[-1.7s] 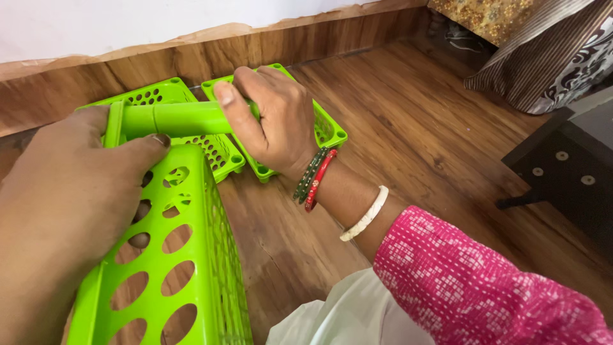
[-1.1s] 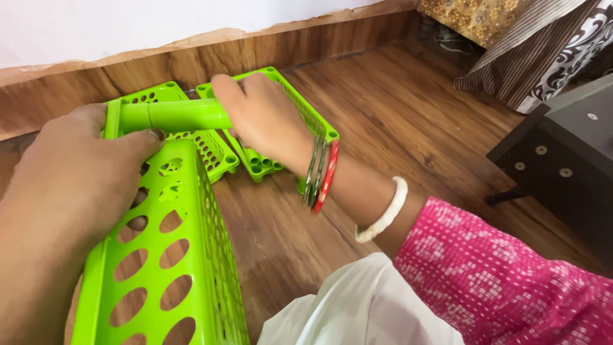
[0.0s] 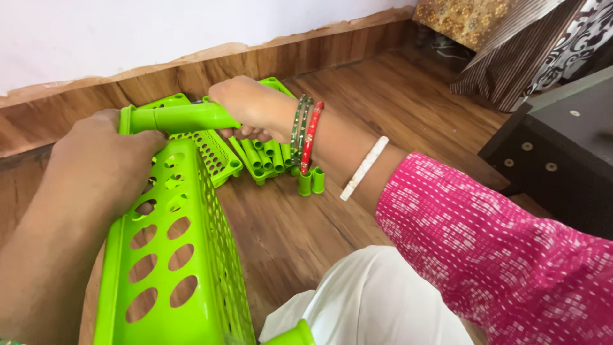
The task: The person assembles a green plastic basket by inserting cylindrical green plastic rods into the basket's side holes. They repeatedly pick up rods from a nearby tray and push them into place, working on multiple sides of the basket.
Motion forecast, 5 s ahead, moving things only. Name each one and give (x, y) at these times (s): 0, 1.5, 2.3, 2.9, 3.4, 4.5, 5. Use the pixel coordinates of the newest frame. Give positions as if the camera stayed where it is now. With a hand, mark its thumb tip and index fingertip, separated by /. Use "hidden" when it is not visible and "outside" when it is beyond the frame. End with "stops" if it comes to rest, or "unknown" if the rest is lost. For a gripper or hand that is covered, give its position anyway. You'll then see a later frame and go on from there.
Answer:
green perforated plastic basket: (174, 235) (164, 237) (159, 237) (146, 236) (84, 250) (120, 242) (140, 255)
green flared plastic rod: (194, 118) (179, 114) (170, 117) (160, 106) outside hidden hidden
left hand: (155, 134)/(142, 132) (129, 134)/(106, 136) (126, 137)/(97, 144) (105, 121)/(99, 115) outside (71, 223)/outside (189, 230)/(149, 186)
right hand: (214, 101)/(227, 128) (199, 91)/(209, 123) (190, 74)/(210, 106) (174, 70)/(197, 108) outside/(21, 112) (176, 247)/(167, 170) (182, 232)/(178, 161)

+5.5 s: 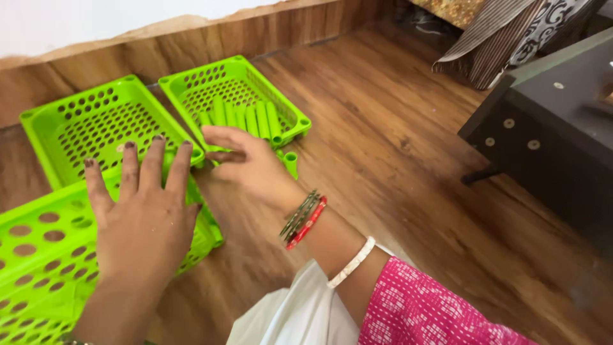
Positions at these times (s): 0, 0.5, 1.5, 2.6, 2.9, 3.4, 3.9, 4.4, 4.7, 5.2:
green perforated plastic basket: (81, 249) (150, 217) (150, 217) (83, 265) (101, 266) (118, 259) (132, 247) (142, 240) stops
green flared plastic rod: (277, 173) (277, 173) (260, 168) (214, 194) (202, 185) (206, 177) (212, 176) (212, 172) (207, 174) (208, 169)
left hand: (191, 208)/(181, 149) (278, 161)/(276, 134) (269, 164)/(258, 156) (149, 207)/(132, 156) (170, 201)/(152, 151) (181, 203)/(152, 150) (187, 196)/(157, 148) (191, 198)/(166, 149) (189, 202)/(163, 152) (186, 200)/(160, 149)
right hand: (216, 172)/(203, 129) (289, 153)/(289, 156) (264, 166)/(263, 156) (204, 205)/(210, 178) (192, 193)/(203, 168) (198, 182)/(212, 162) (205, 183)/(217, 159) (205, 175)/(217, 164) (207, 159)/(212, 167) (204, 169)/(219, 181)

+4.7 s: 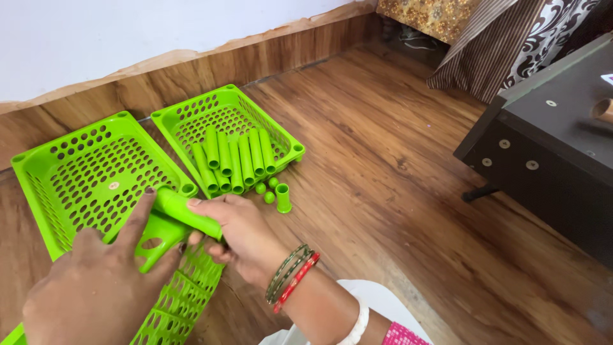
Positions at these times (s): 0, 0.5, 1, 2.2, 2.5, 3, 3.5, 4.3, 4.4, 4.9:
green perforated plastic basket: (129, 287) (131, 289) (129, 287) (122, 295) (118, 296) (127, 287) (124, 291) stops
left hand: (175, 248)/(146, 196) (172, 246)/(143, 193) (172, 250)/(157, 200) (172, 247)/(159, 196) (172, 246)/(160, 195) (169, 243)/(155, 196) stops
right hand: (192, 203)/(199, 209) (188, 214)/(206, 224) (184, 233)/(211, 208) (207, 196)/(202, 223) (197, 222)/(223, 201) (208, 202)/(202, 223) (188, 226)/(215, 221) (186, 222)/(214, 221) (193, 215)/(205, 231) (182, 232)/(210, 203)

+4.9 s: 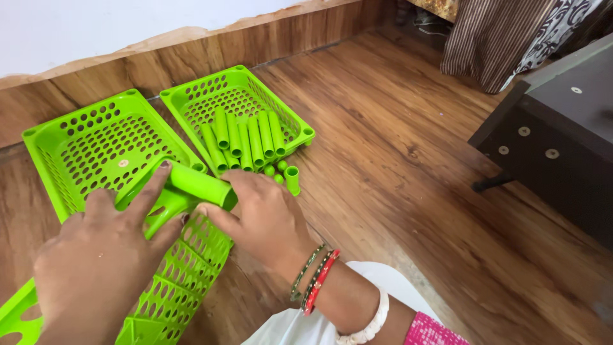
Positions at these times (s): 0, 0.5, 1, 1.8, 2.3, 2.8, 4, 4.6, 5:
right hand: (198, 208)/(225, 181) (221, 171)/(213, 210) (206, 193)/(223, 205) (204, 201)/(232, 203) (206, 204)/(231, 185) (220, 180)/(212, 205) (199, 206)/(224, 181) (217, 175)/(213, 207) (203, 201)/(230, 196)

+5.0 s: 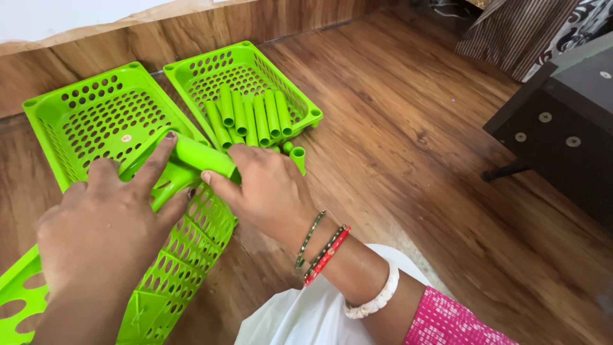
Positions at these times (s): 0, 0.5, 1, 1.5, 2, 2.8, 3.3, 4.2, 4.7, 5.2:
green perforated plastic basket: (132, 247) (128, 251) (128, 249) (128, 252) (129, 252) (129, 252) (124, 256) (119, 257) stops
right hand: (207, 176)/(235, 172) (213, 173)/(238, 158) (219, 155)/(223, 187) (199, 184)/(231, 158) (207, 162)/(233, 176) (207, 176)/(235, 167) (227, 150)/(222, 187) (229, 160)/(231, 176) (212, 170)/(234, 175) (213, 168)/(239, 168)

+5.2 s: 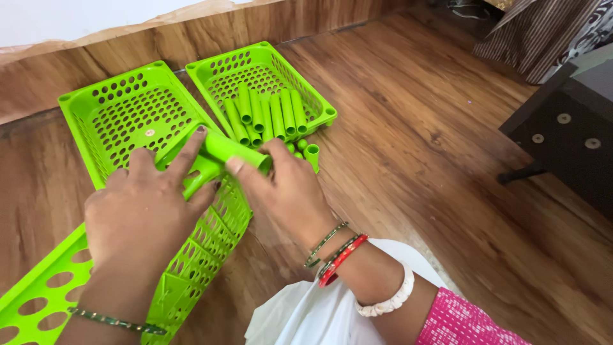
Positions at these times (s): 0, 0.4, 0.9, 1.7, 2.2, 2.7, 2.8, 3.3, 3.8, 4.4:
left hand: (214, 192)/(199, 135) (214, 193)/(197, 135) (214, 193)/(199, 135) (213, 195)/(199, 136) (213, 190)/(200, 133) (213, 193)/(201, 133) (211, 190)/(198, 133) (212, 190)/(199, 132) (215, 193)/(197, 128) (217, 193)/(164, 138)
right hand: (237, 160)/(259, 161) (233, 152)/(251, 167) (225, 177)/(256, 159) (242, 146)/(248, 169) (232, 157)/(250, 165) (241, 144)/(245, 165) (228, 165)/(253, 148) (231, 152)/(249, 162) (237, 147)/(246, 155) (232, 158)/(257, 167)

